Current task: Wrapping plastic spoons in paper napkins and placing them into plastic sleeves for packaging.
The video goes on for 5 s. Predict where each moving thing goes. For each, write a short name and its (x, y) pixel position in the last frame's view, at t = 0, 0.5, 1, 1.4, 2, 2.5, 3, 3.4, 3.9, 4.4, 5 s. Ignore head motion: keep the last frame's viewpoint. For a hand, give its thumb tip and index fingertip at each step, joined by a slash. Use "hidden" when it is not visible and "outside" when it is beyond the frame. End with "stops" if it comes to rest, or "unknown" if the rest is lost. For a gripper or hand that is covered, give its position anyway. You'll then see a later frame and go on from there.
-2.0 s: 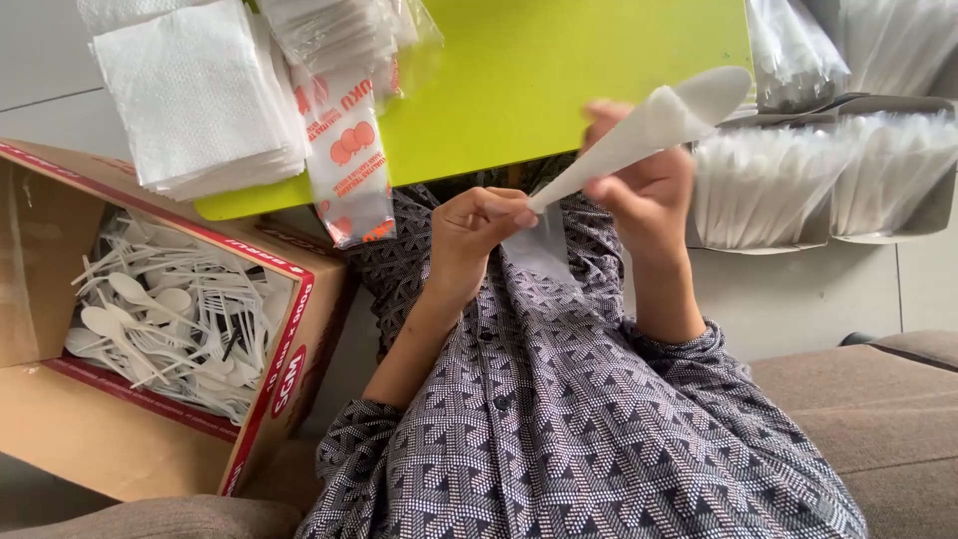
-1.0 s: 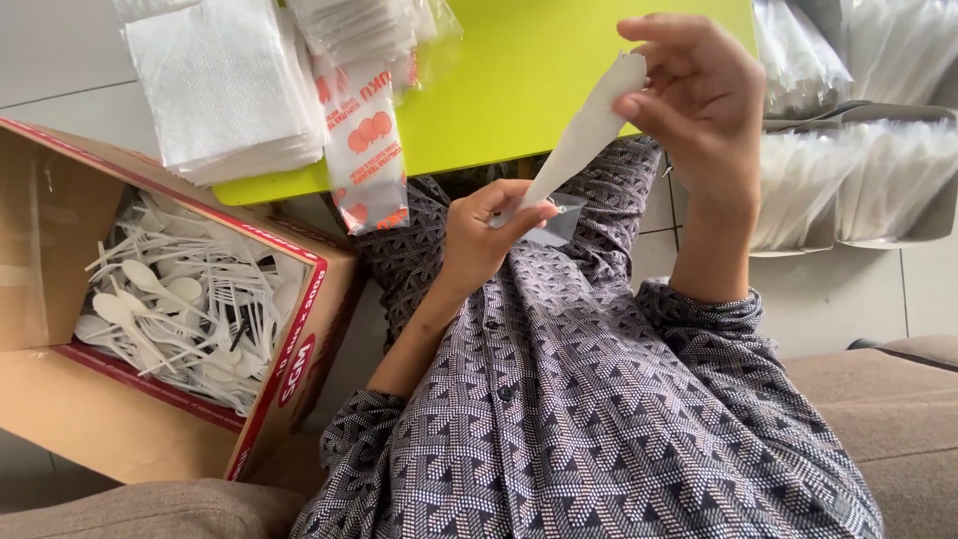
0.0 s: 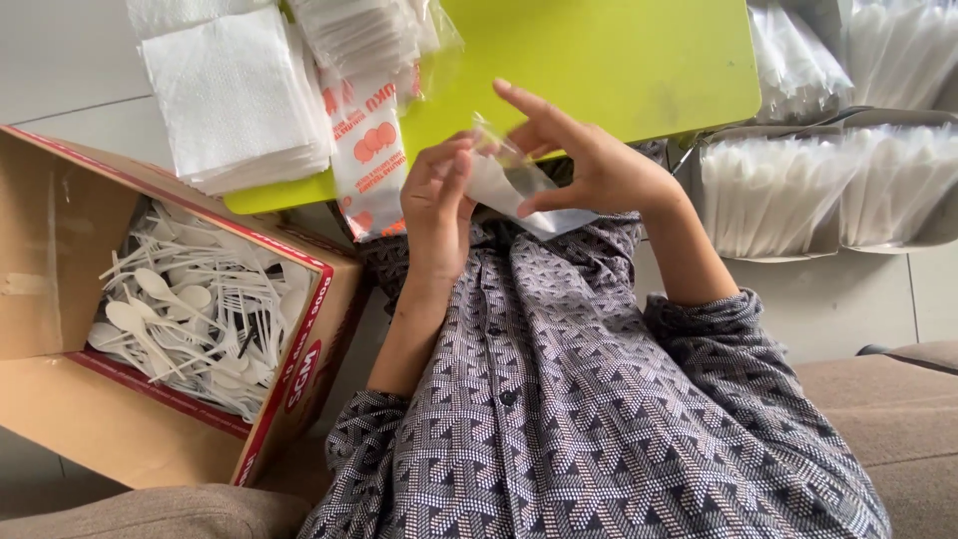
napkin-wrapped plastic cutlery: (506, 187) outside outside outside outside outside outside outside outside hidden hidden
clear plastic sleeve: (516, 187) outside outside outside outside outside outside outside outside hidden hidden
white paper napkin: (226, 93) (226, 93) (226, 93) (226, 93) (226, 93) (226, 93) (199, 139) (241, 56) (543, 12) (551, 51) (542, 38)
left hand: (461, 163)/(464, 148) outside outside outside outside (232, 136)/(149, 81) (149, 138)/(127, 88) (311, 160)/(180, 46) (499, 90)/(534, 35) (570, 177)/(547, 92) (393, 134)/(378, 101)
right hand: (524, 217)/(503, 84) outside outside outside outside outside (270, 162)/(257, 144) (253, 119)/(229, 91) (571, 20)/outside (560, 109)/(561, 46) (412, 126)/(395, 109)

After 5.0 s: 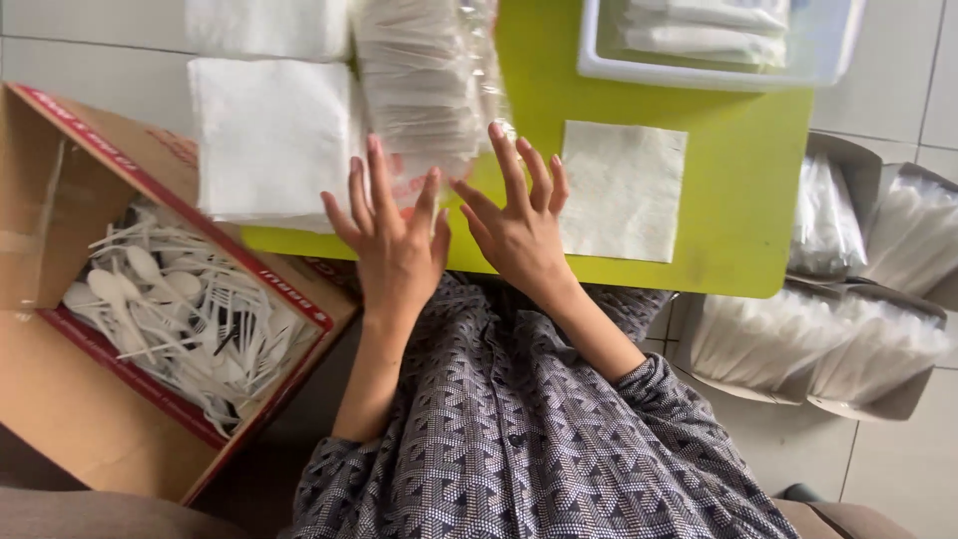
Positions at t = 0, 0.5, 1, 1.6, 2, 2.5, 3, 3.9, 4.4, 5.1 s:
white paper napkin: (621, 192) (621, 192) (621, 192) (621, 192) (621, 192) (621, 192) (621, 192) (621, 192) (621, 192) (576, 157)
white plastic spoon and fork: hidden hidden hidden hidden (146, 273) (142, 252) (117, 264) (64, 258) (395, 201) (678, 204)
left hand: (441, 202)/(439, 171) (13, 267)/outside (208, 331)/(190, 327) (164, 317)/(153, 322) (144, 283)/(140, 283) (153, 273)/(134, 269) (69, 269)/(88, 256) outside/(31, 233) (340, 187)/(360, 157) (584, 271)/(582, 234)
right hand: (461, 200)/(452, 183) (186, 307)/(143, 279) (222, 277)/(224, 276) (218, 271)/(215, 273) (168, 278)/(163, 272) (146, 250)/(135, 240) (106, 260)/(114, 259) (134, 261)/(64, 247) (464, 229)/(450, 208) (695, 244)/(698, 223)

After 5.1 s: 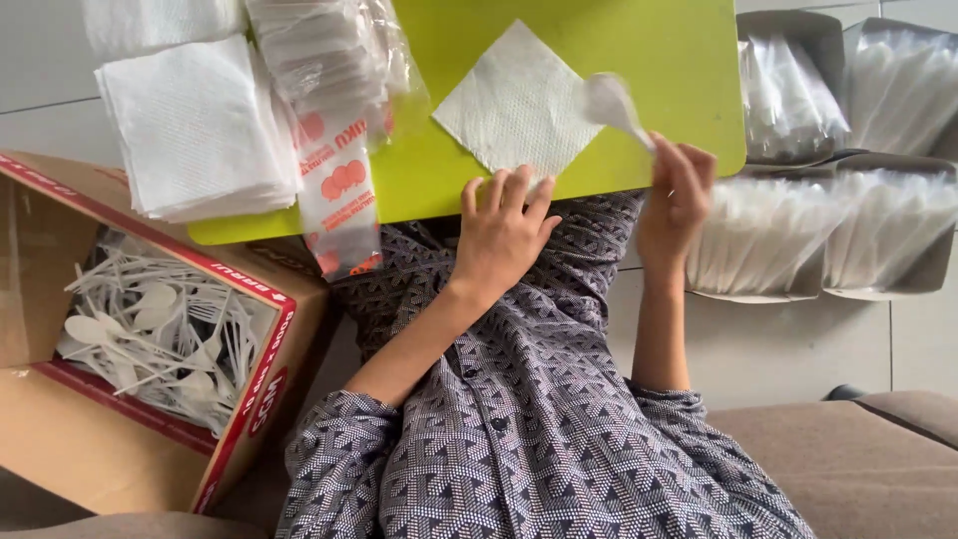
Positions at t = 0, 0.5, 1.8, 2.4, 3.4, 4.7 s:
white paper napkin: (518, 108) (538, 120) (538, 120) (539, 119) (529, 115) (529, 128)
white plastic spoon and fork: (629, 120) (527, 180) (525, 173) (528, 174) (514, 166) (502, 172)
left hand: (561, 217)/(547, 182) (539, 183)/(544, 178) (518, 172)/(528, 175) (508, 178)/(529, 168) (504, 183)/(505, 167) (487, 194)/(472, 161)
right hand: (658, 155)/(654, 132) (569, 177)/(567, 166) (601, 176)/(579, 162) (556, 203)/(591, 149) (568, 152)/(569, 130) (552, 164)/(542, 164)

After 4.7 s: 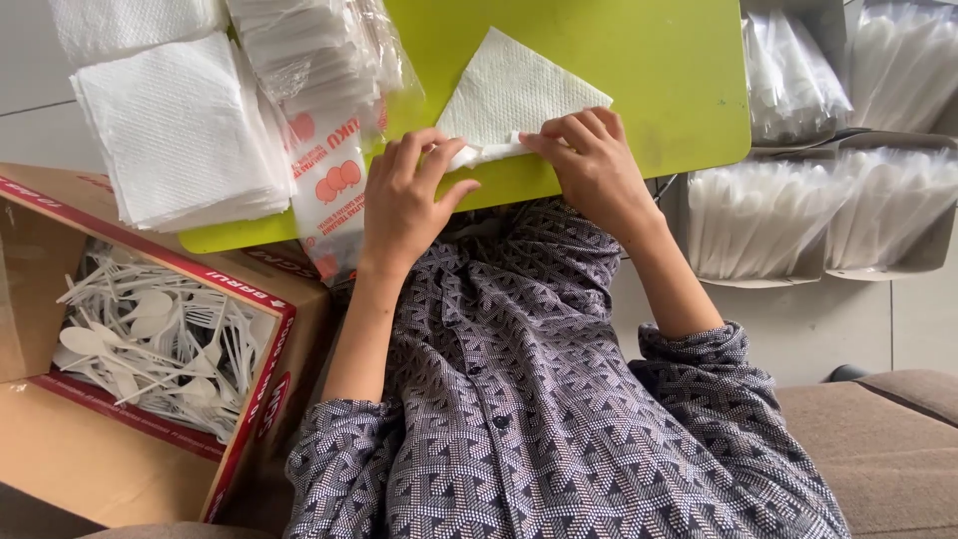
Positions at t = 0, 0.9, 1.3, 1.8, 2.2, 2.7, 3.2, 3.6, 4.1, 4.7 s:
white paper napkin: (516, 105) (500, 129) (495, 130) (494, 132) (496, 133) (488, 137) (486, 137) (485, 156) (452, 197) (425, 200)
white plastic spoon and fork: (491, 153) (480, 157) (479, 147) (480, 146) (482, 142) (477, 142) (475, 142) (473, 163) (437, 200) (407, 199)
left hand: (477, 177)/(459, 142) (452, 179)/(436, 161) (454, 166)/(427, 144) (433, 164)/(415, 136) (432, 185)/(424, 152) (425, 169)/(417, 141) (431, 171)/(402, 143) (437, 206)/(428, 165) (382, 196)/(379, 191) (318, 220)/(352, 206)
right hand: (543, 142)/(533, 143) (549, 133)/(535, 129) (547, 130)/(540, 133) (555, 126)/(548, 123) (552, 115)/(543, 106) (555, 118)/(545, 108) (557, 122)/(542, 110) (546, 129)/(545, 122) (535, 194)/(533, 178) (494, 216)/(494, 212)

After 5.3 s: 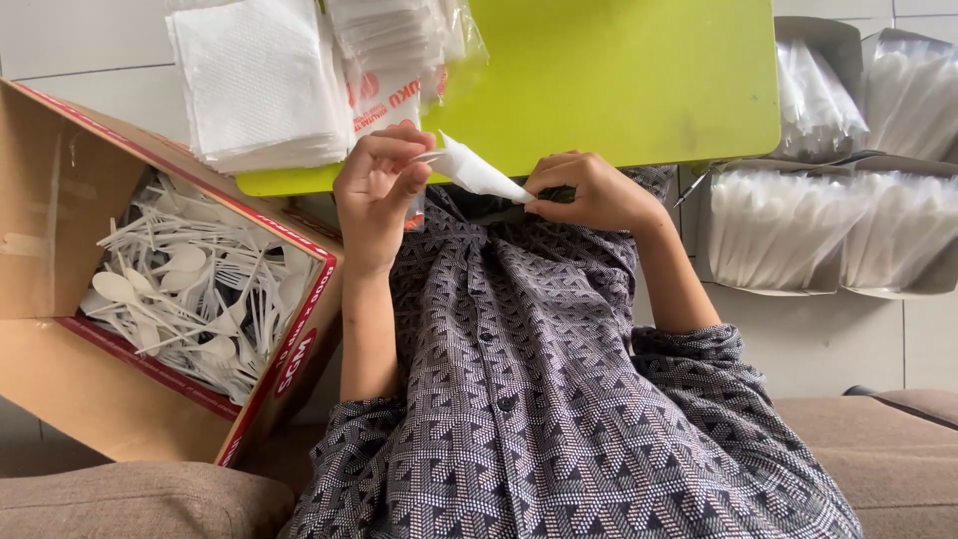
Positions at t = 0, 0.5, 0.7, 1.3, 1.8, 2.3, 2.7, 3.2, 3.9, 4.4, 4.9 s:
white paper napkin: (479, 172) (448, 160) (440, 161) (534, 68) (541, 67) (543, 65) (540, 68) (577, 72) (609, 83) (660, 75) (734, 75)
white plastic spoon and fork: (465, 168) (438, 156) (430, 157) (537, 59) (545, 59) (546, 56) (544, 59) (585, 62) (621, 68) (671, 65) (745, 67)
clear plastic sleeve: hidden hidden hidden hidden hidden hidden hidden (365, 221) (400, 219) (399, 203) (492, 207)
left hand: (431, 167)/(420, 147) (407, 124)/(399, 116) (398, 117)/(389, 117) (353, 230)/(349, 198) (343, 204)/(346, 207) (372, 218)/(367, 196) (369, 205)/(360, 211) (401, 224)/(382, 202) (451, 250)/(406, 274) (411, 229)/(406, 235) (514, 259)/(488, 219)
right hand: (531, 206)/(521, 201) (512, 199)/(497, 160) (501, 189)/(479, 155) (506, 148)/(508, 105) (511, 134)/(516, 88) (515, 137)/(517, 93) (514, 137)/(516, 94) (521, 149)/(526, 111) (539, 170)/(545, 136) (579, 157)/(591, 120) (636, 133)/(656, 105)

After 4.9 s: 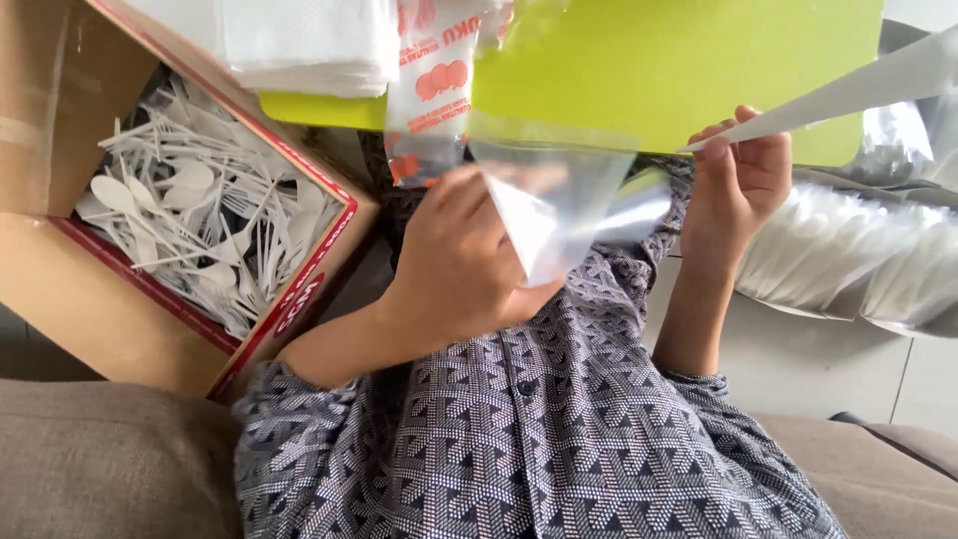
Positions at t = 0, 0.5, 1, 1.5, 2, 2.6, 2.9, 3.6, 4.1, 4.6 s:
white paper napkin: (838, 97) (846, 104) (743, 26) (737, 20) outside (797, 212) (833, 263) (800, 249) (846, 162) (770, 132)
white plastic spoon and fork: (853, 91) (868, 96) (755, 15) (750, 11) outside (831, 212) (863, 267) (831, 264) (877, 158) (805, 117)
clear plastic sleeve: (551, 195) (605, 122) (530, 90) (511, 93) (554, 117) (568, 112) (564, 136) (586, 126) (615, 176) (580, 195)
clear plastic sleeve: (617, 213) (702, 90) (662, 63) (681, 1) stops
left hand: (562, 255)/(545, 206) (617, 171)/(612, 160) (574, 140)/(597, 90) (549, 134)/(528, 121) (465, 129)/(510, 86) (555, 176)/(548, 137) (570, 172)/(554, 130) (599, 189)/(578, 114) (599, 211)/(605, 146) (603, 198)/(611, 182)
right hand: (710, 141)/(741, 114) (721, 155)/(736, 124) (690, 87)/(693, 51) (640, 93)/(665, 92) (575, 55)/(588, 43) (656, 220)/(677, 202) (665, 240)/(702, 232) (659, 179)/(686, 175) (677, 181)/(702, 160) (627, 194)/(638, 171)

